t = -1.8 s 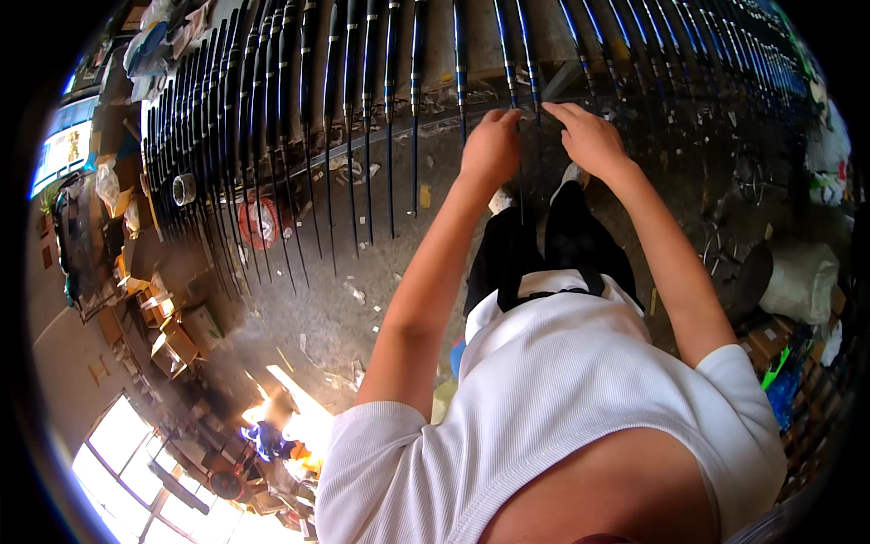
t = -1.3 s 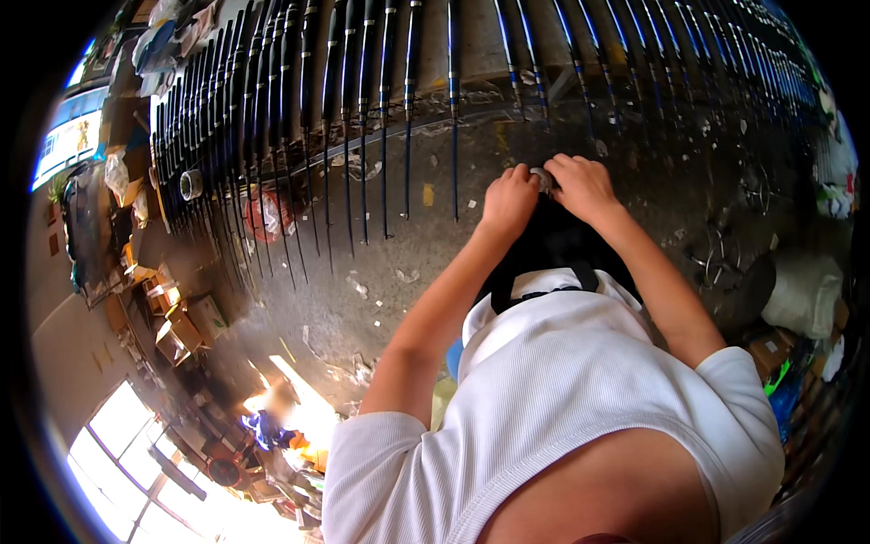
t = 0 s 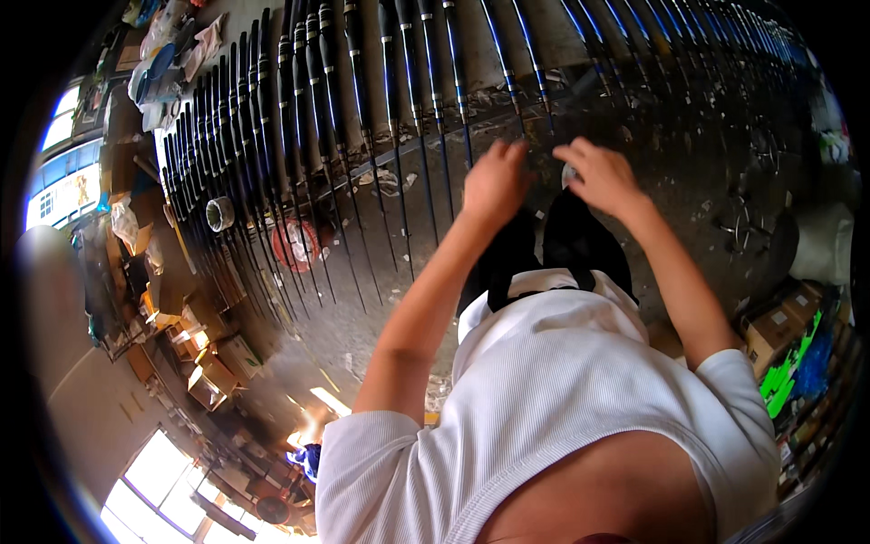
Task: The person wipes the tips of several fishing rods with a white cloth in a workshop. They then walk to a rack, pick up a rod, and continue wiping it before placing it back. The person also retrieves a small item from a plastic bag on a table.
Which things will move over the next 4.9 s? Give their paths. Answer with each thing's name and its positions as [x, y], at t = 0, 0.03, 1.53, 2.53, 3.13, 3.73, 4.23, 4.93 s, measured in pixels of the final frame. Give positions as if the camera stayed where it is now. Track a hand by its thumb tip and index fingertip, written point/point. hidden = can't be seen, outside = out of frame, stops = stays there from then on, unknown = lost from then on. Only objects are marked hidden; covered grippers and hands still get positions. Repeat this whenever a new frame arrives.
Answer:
blue and black fishing rod: hidden hidden hidden hidden [347, 142] [347, 142] [347, 142] [325, 155]
blue and black fishing rod: hidden hidden hidden [367, 133] [373, 134] [373, 134] [373, 134] [349, 142]
blue and black fishing rod: hidden hidden hidden [388, 128] [421, 118] [424, 118] [443, 105] [367, 138]
blue and black fishing rod: hidden hidden hidden [417, 114] [431, 114] [442, 110] [466, 97] [434, 104]
left hand: [530, 178]/[526, 144] [533, 193]/[530, 158] [482, 199]/[481, 169] [418, 239]/[418, 223] [448, 233]/[459, 221] [452, 217]/[451, 187] [485, 208]/[472, 168] [383, 271]/[381, 258]
right hand: [574, 174]/[559, 149] [572, 188]/[559, 162] [515, 206]/[500, 174] [490, 242]/[469, 230] [482, 226]/[464, 216] [493, 252]/[474, 218] [519, 193]/[502, 166] [428, 278]/[405, 265]

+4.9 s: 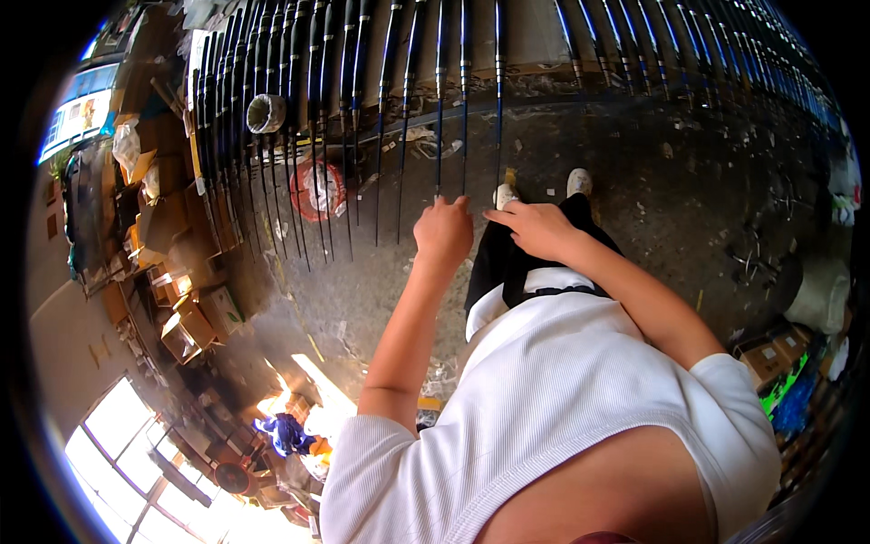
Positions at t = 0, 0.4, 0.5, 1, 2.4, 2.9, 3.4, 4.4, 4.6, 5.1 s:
blue and black fishing rod: hidden hidden hidden hidden hidden hidden [355, 101] [321, 120] [328, 116] [373, 104]
blue and black fishing rod: [386, 71] [386, 71] [386, 71] [386, 71] [386, 71] [383, 90] [353, 107] [329, 124] [340, 116] [385, 102]
blue and black fishing rod: [409, 73] [409, 73] [409, 73] [409, 73] [469, 69] [459, 62] [417, 83] [408, 88] stops
blue and black fishing rod: [440, 71] [437, 75] [437, 75] [437, 75] [488, 64] [490, 57] [490, 57] hidden hidden hidden
blue and black fishing rod: [465, 68] [495, 67] [511, 66] [520, 62] [517, 57] hidden hidden hidden hidden hidden
blue and black fishing rod: [499, 65] [526, 64] [539, 62] [549, 60] [542, 51] hidden hidden hidden hidden hidden
left hand: [467, 216]/[465, 202] [525, 195]/[513, 137] [539, 191]/[529, 123] [545, 196]/[547, 159] [493, 182]/[491, 163] [435, 220]/[428, 193] [391, 210]/[394, 197] [354, 259]/[349, 221] [359, 262]/[357, 223] [410, 196]/[403, 166]
right hand: [514, 233]/[494, 214] [545, 179]/[541, 156] [561, 161]/[557, 146] [575, 174]/[569, 167] [512, 182]/[508, 154] [483, 218]/[470, 192] [442, 244]/[437, 226] [398, 263]/[381, 234] [402, 260]/[389, 233] [423, 188]/[414, 172]

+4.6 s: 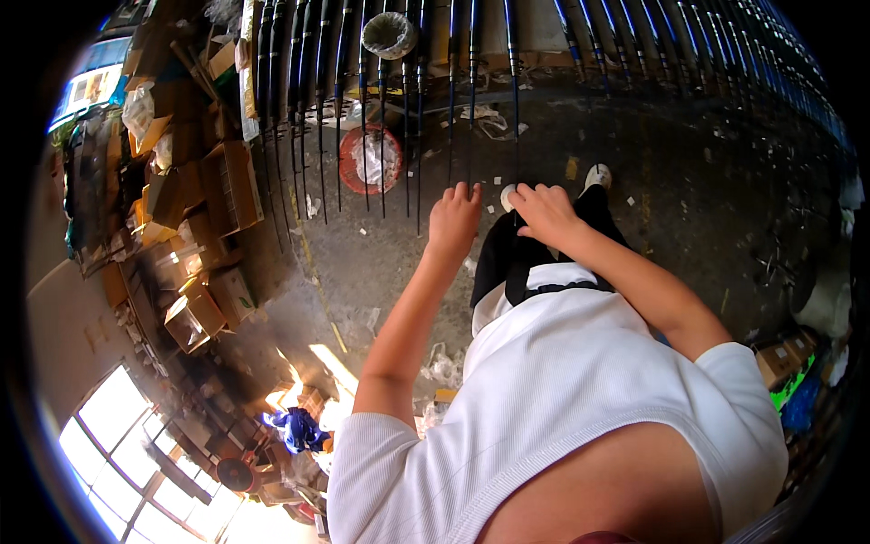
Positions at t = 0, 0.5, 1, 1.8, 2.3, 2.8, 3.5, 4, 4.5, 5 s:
blue and black fishing rod: hidden [383, 69] [383, 69] [383, 69] [383, 69] [383, 69] [383, 69] [383, 69] [384, 73] [409, 68]
blue and black fishing rod: [406, 68] [406, 68] [406, 68] [418, 67] [423, 66] [421, 72] [423, 67] [423, 67] [424, 69] [439, 66]
blue and black fishing rod: [420, 60] [420, 60] [420, 60] [430, 57] [427, 58] [421, 67] [437, 59] [466, 53] stops
blue and black fishing rod: [451, 54] [459, 55] [459, 55] [466, 50] [465, 53] [465, 58] [470, 54] [489, 51] stops
blue and black fishing rod: [473, 54] [519, 57] [519, 55] [511, 44] [511, 44] [511, 44] [511, 44] [511, 44] hidden hidden
blue and black fishing rod: [513, 54] [543, 57] [542, 56] [548, 38] hidden hidden hidden hidden hidden hidden
left hand: [470, 229]/[478, 182] [537, 161]/[538, 128] [532, 192]/[537, 148] [431, 236]/[434, 195] [441, 221]/[445, 186] [455, 217]/[447, 174] [461, 208]/[460, 180] [500, 170]/[496, 127] [406, 208]/[406, 183] [426, 177]/[425, 159]
right hand: [524, 230]/[516, 197] [561, 154]/[557, 136] [563, 176]/[557, 153] [479, 237]/[473, 206] [487, 199]/[483, 189] [488, 198]/[484, 189] [492, 184]/[491, 170] [515, 142]/[511, 134] [456, 218]/[442, 191] [460, 176]/[458, 169]

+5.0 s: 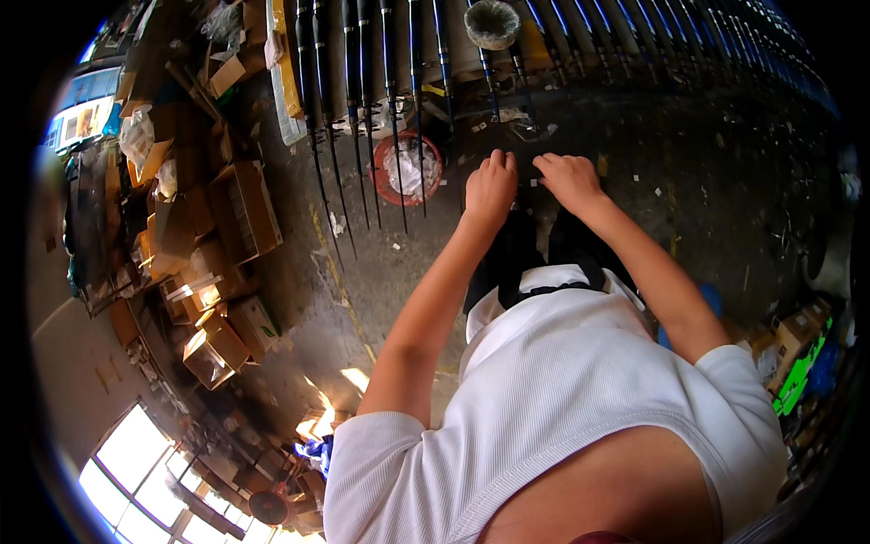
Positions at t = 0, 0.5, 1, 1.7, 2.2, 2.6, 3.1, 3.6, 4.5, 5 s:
blue and black fishing rod: [351, 76] [351, 76] [351, 76] [351, 76] [351, 76] [351, 76] [351, 76] [351, 76] [347, 102] [347, 107]
blue and black fishing rod: [366, 73] [366, 73] [366, 73] [366, 73] [366, 73] [366, 73] [366, 73] [366, 73] [366, 92] [375, 89]
blue and black fishing rod: [416, 65] [416, 65] [412, 80] [409, 82] [414, 78] [437, 67] [435, 70] [432, 64] [408, 70] [408, 70]
blue and black fishing rod: [446, 61] [446, 61] [446, 61] [446, 61] [446, 64] [469, 56] [465, 56] [462, 49] [417, 61] [417, 61]
left hand: [507, 179]/[505, 159] [501, 174]/[502, 137] [449, 221]/[446, 198] [463, 224]/[456, 199] [441, 219]/[439, 198] [473, 174]/[471, 157] [483, 193]/[482, 169] [475, 179]/[469, 139] [414, 219]/[411, 198] [445, 211]/[442, 190]
right hand: [543, 176]/[543, 169] [554, 147]/[552, 134] [538, 174]/[536, 156] [549, 161]/[547, 142] [476, 228]/[469, 202] [502, 177]/[500, 165] [509, 187]/[502, 171] [507, 164]/[497, 145] [442, 223]/[433, 201] [461, 199]/[454, 182]

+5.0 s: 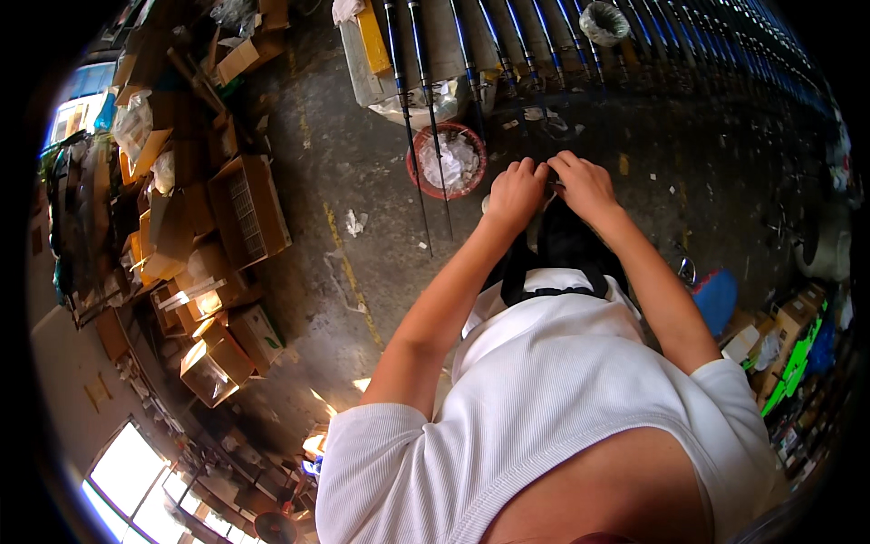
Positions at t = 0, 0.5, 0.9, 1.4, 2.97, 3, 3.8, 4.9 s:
blue and black fishing rod: [401, 84] [401, 84] [401, 84] [402, 79] [399, 55] stops
blue and black fishing rod: [427, 82] [426, 75] [447, 70] [442, 58] stops
blue and black fishing rod: [470, 71] [470, 71] [474, 63] [481, 57] hidden hidden hidden hidden
left hand: [539, 192]/[538, 170] [464, 250]/[464, 198] [484, 174]/[484, 164] [446, 237]/[432, 204] outside/[658, 511] outside/[659, 526] [597, 164]/[589, 143] [599, 151]/[589, 142]
right hand: [558, 180]/[554, 163] [501, 211]/[494, 191] [509, 172]/[508, 169] [514, 181]/[511, 174] [621, 271]/[621, 265] [619, 274]/[618, 268] [653, 302]/[651, 300] [639, 327]/[638, 324]

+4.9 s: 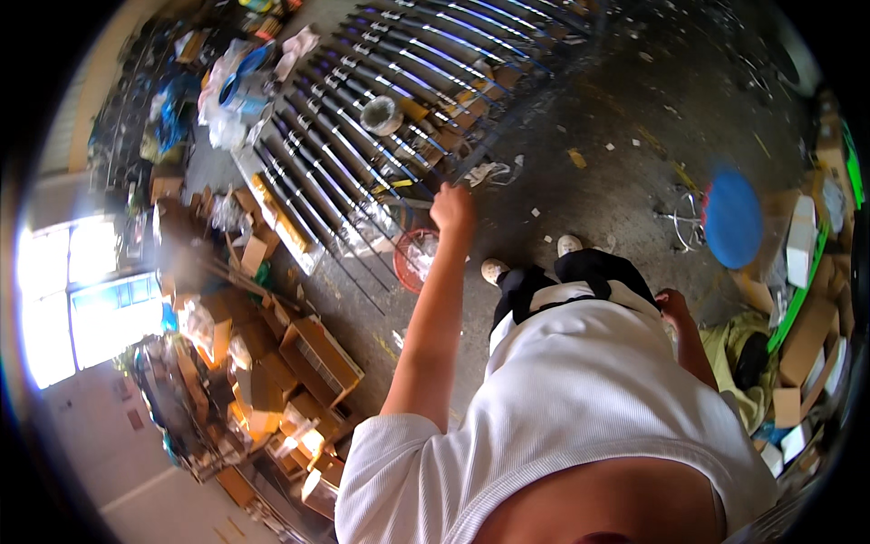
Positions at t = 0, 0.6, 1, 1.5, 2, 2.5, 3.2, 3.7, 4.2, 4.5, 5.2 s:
blue round stool: [731, 218] [731, 218] [731, 218] [731, 218] [731, 218] [732, 234] [693, 271] [637, 312] [562, 320] [521, 323] hidden
left hand: [469, 197]/[460, 195] [561, 302]/[567, 212] [688, 437]/[814, 341] [812, 290]/[830, 309] [585, 257]/[578, 249] [497, 345]/[491, 343] [452, 368]/[451, 365] [451, 342]/[448, 339] [476, 359]/[472, 358] [489, 349]/[485, 342] [462, 322]/[456, 314]
right hand: [658, 301]/[655, 299] [653, 269]/[650, 272] [625, 279]/[624, 281] [603, 353]/[599, 350] [660, 272]/[660, 263] [707, 261]/[698, 250] [644, 296]/[647, 297] [590, 334]/[588, 331] [581, 337]/[582, 335] [578, 321]/[577, 321] [570, 235]/[569, 235]

